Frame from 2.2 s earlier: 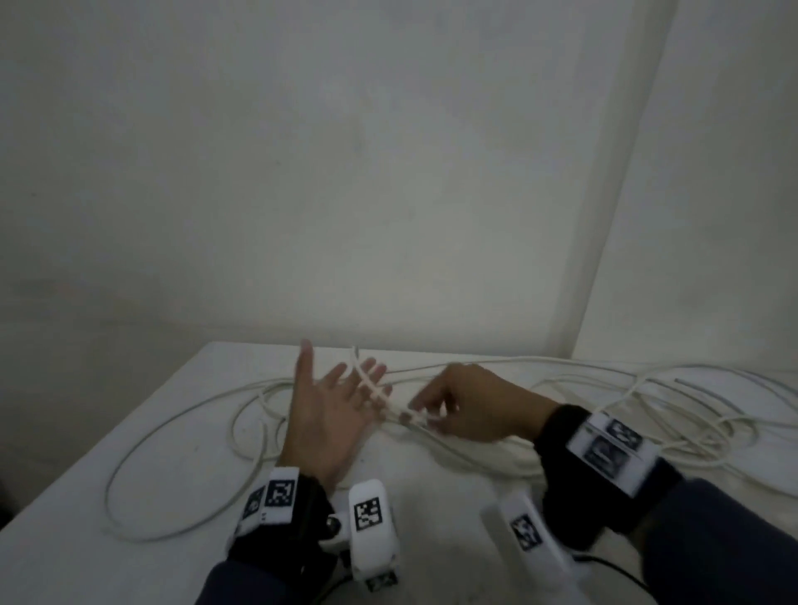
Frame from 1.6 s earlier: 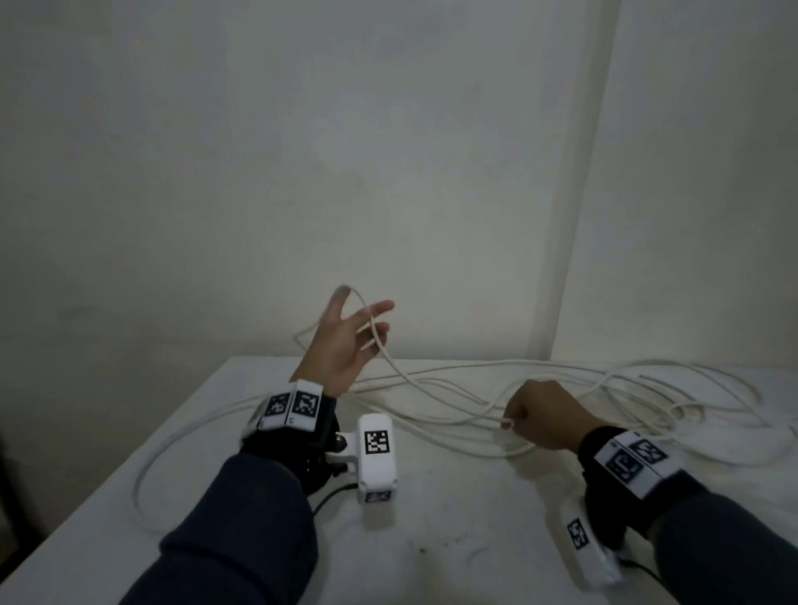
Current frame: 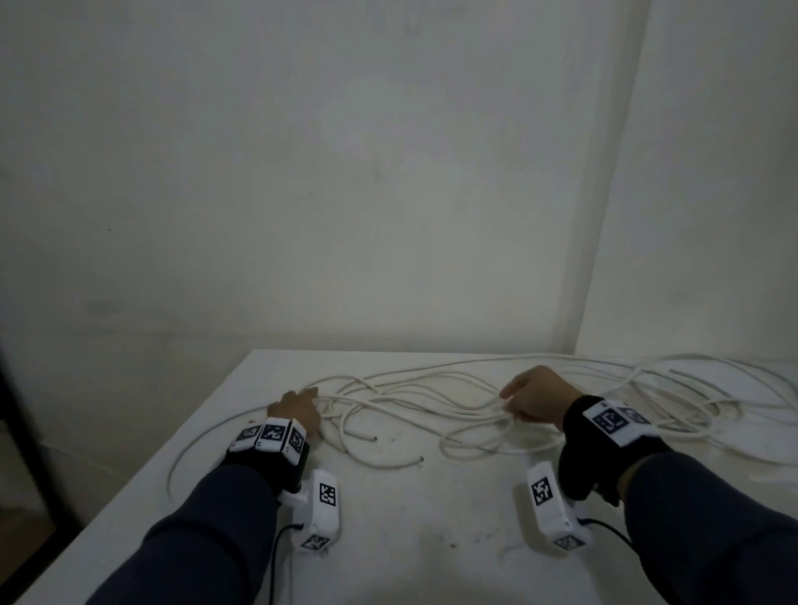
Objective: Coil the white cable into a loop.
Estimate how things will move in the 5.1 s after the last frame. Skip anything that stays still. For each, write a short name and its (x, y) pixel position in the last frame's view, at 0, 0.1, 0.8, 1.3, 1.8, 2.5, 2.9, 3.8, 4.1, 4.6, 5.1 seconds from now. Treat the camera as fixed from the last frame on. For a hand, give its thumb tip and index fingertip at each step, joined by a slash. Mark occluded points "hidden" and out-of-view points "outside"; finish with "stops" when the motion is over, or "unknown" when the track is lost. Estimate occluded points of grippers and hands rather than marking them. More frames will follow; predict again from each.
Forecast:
white cable: hidden (321, 401) (382, 297) (401, 258) (327, 349) (359, 344) (349, 430) (450, 274) (441, 296) (578, 501) (510, 473)
long tangled white cable: (493, 402) (491, 406) (501, 393) (574, 429) (574, 429) (553, 394) (472, 340) (512, 400) stops
right hand: (508, 405)/(502, 398) (504, 412)/(501, 407) (493, 366)/(508, 374) (474, 358)/(480, 327) (478, 408)/(499, 388) (578, 349)/(567, 347) (473, 279)/(477, 271) (525, 517)/(498, 478) (536, 513)/(529, 500) (634, 410)/(625, 419) (575, 428)/(573, 424)

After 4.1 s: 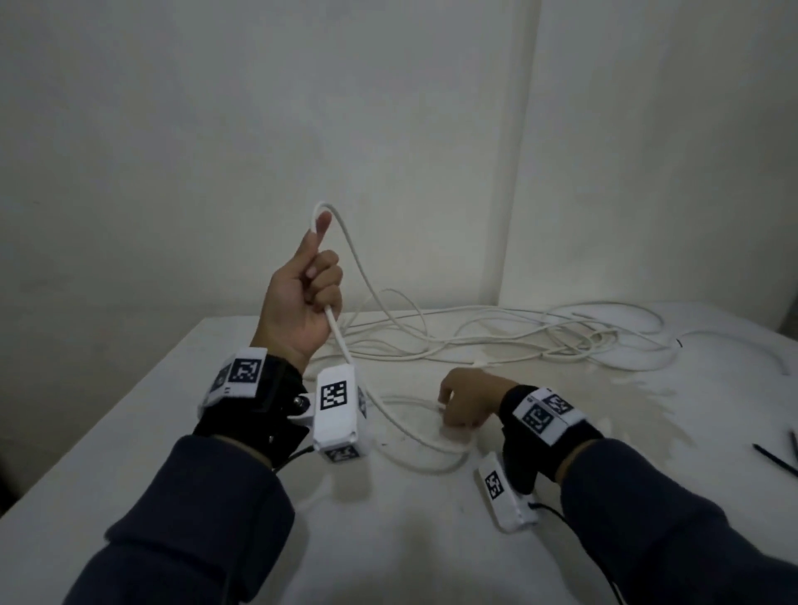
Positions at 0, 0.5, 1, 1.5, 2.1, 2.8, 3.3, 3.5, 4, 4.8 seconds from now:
white cable: (339, 222) (475, 398) (424, 379) (404, 427) (418, 392) (402, 378) (401, 372) (396, 373) (432, 372) (385, 422)
left hand: (316, 237)/(331, 219) (343, 311)/(322, 310) (368, 366)/(362, 361) (381, 366)/(390, 365) (407, 390)/(417, 376) (392, 376)/(397, 369) (398, 375)/(405, 370) (400, 380)/(406, 372) (351, 364)/(354, 377) (371, 352)/(394, 362)
right hand: (449, 415)/(446, 409) (524, 333)/(515, 338) (481, 351)/(479, 348) (414, 367)/(421, 366) (406, 370)/(419, 348) (397, 396)/(399, 345) (423, 367)/(430, 334) (418, 354)/(406, 347) (462, 351)/(444, 352) (383, 387)/(402, 394)

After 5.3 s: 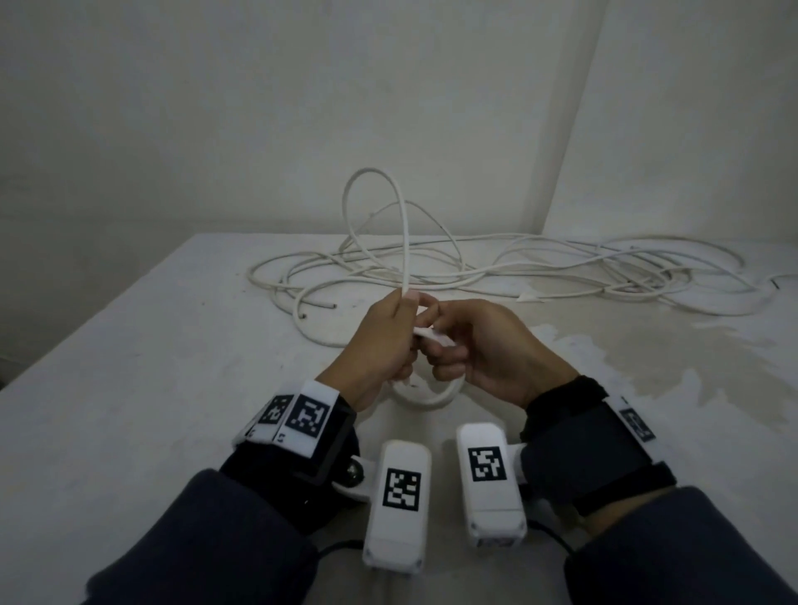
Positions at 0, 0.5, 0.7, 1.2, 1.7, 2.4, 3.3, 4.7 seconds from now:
white cable: (426, 368) (427, 357) (429, 345) (423, 327) (420, 310) (418, 319) (498, 271) (443, 318)
left hand: (413, 289)/(436, 307) (415, 286)/(439, 311) (431, 273)/(437, 323) (436, 269)/(420, 317) (398, 237)/(401, 299) (390, 240)/(396, 300) (462, 322)/(463, 315) (431, 260)/(454, 277)
right hand: (430, 329)/(405, 317) (425, 313)/(427, 319) (426, 307)/(434, 279) (422, 318)/(434, 254) (422, 297)/(452, 300) (430, 290)/(422, 290) (539, 238)/(526, 260) (458, 280)/(481, 290)

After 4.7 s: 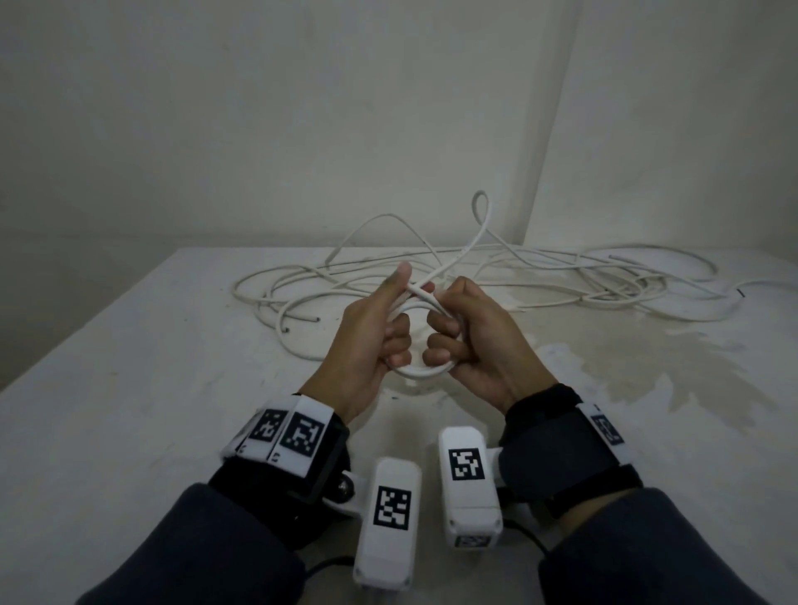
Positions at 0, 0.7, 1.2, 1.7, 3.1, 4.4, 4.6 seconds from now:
white cable: (421, 331) (396, 332) (372, 312) (385, 311) (452, 260) (408, 329) (402, 326)
left hand: (409, 274)/(431, 290) (397, 277)/(415, 293) (353, 266)/(369, 263) (356, 258)/(379, 265) (442, 332)/(447, 326) (390, 295)/(413, 280) (394, 283)/(411, 281)
right hand: (435, 293)/(458, 303) (433, 294)/(445, 276) (409, 310)/(395, 292) (411, 309)/(396, 308) (497, 243)/(491, 269) (428, 297)/(423, 297) (421, 295)/(413, 290)

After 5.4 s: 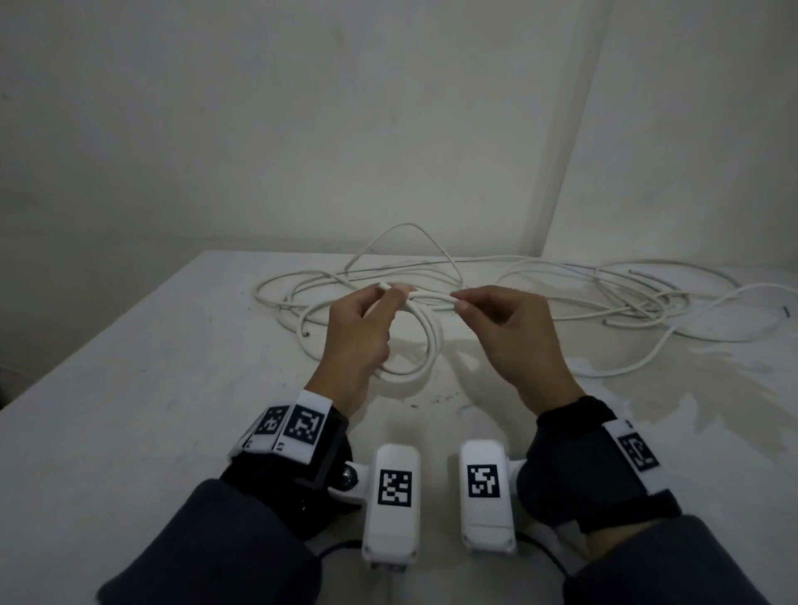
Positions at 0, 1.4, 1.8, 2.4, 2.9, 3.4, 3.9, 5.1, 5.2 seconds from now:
white cable: (409, 337) (424, 325) (428, 321) (461, 267) (442, 303) (443, 307) (430, 322) (402, 328) (407, 332)
left hand: (400, 286)/(417, 288) (406, 297)/(402, 303) (408, 288)/(407, 294) (466, 327)/(489, 390) (431, 326)/(418, 288) (411, 298)/(419, 275) (409, 291)/(429, 288) (395, 276)/(405, 279) (404, 277)/(414, 278)
right hand: (451, 302)/(449, 294) (441, 293)/(420, 283) (447, 289)/(425, 288) (496, 249)/(469, 238) (479, 283)/(463, 281) (472, 289)/(455, 288) (451, 298)/(434, 273) (442, 289)/(442, 261) (450, 291)/(445, 275)

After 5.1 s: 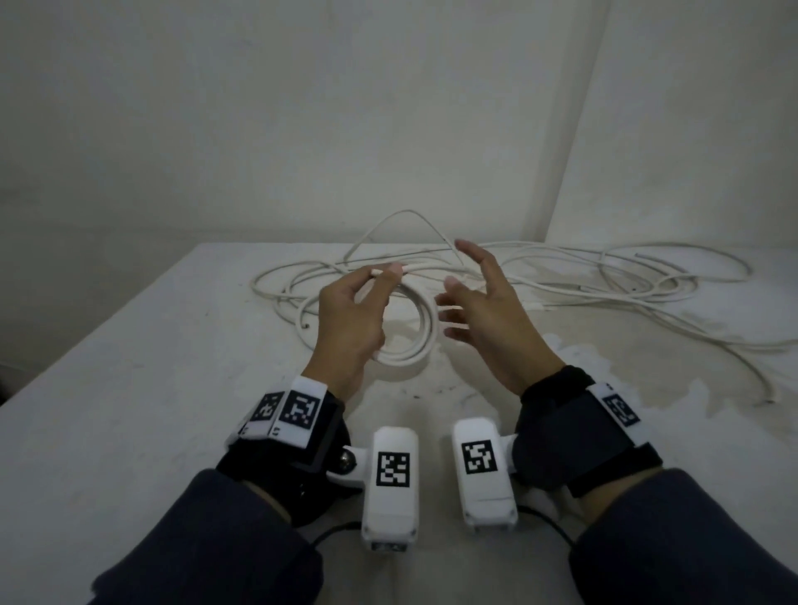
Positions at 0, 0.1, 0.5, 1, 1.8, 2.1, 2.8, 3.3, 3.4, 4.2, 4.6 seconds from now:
white cable: (403, 318) (408, 322) (393, 300) (394, 297) (472, 171) (546, 112) (504, 226) (447, 296) (444, 302) (507, 302) (486, 298)
left hand: (395, 264)/(405, 267) (404, 265)/(414, 266) (366, 251)/(378, 250) (356, 252)/(372, 248) (490, 254)/(514, 297) (465, 232)/(473, 234) (412, 224)/(370, 216) (389, 289)/(375, 272) (385, 311)/(363, 289) (367, 255)/(382, 252) (419, 292)/(410, 298)
right hand: (443, 277)/(443, 247) (451, 278)/(446, 262) (428, 283)/(434, 282) (421, 275)/(393, 286) (519, 150)/(491, 154) (597, 103)/(572, 100) (542, 214)/(521, 216) (481, 274)/(462, 282) (471, 284)/(456, 292) (531, 293)/(524, 298) (510, 289)/(497, 289)

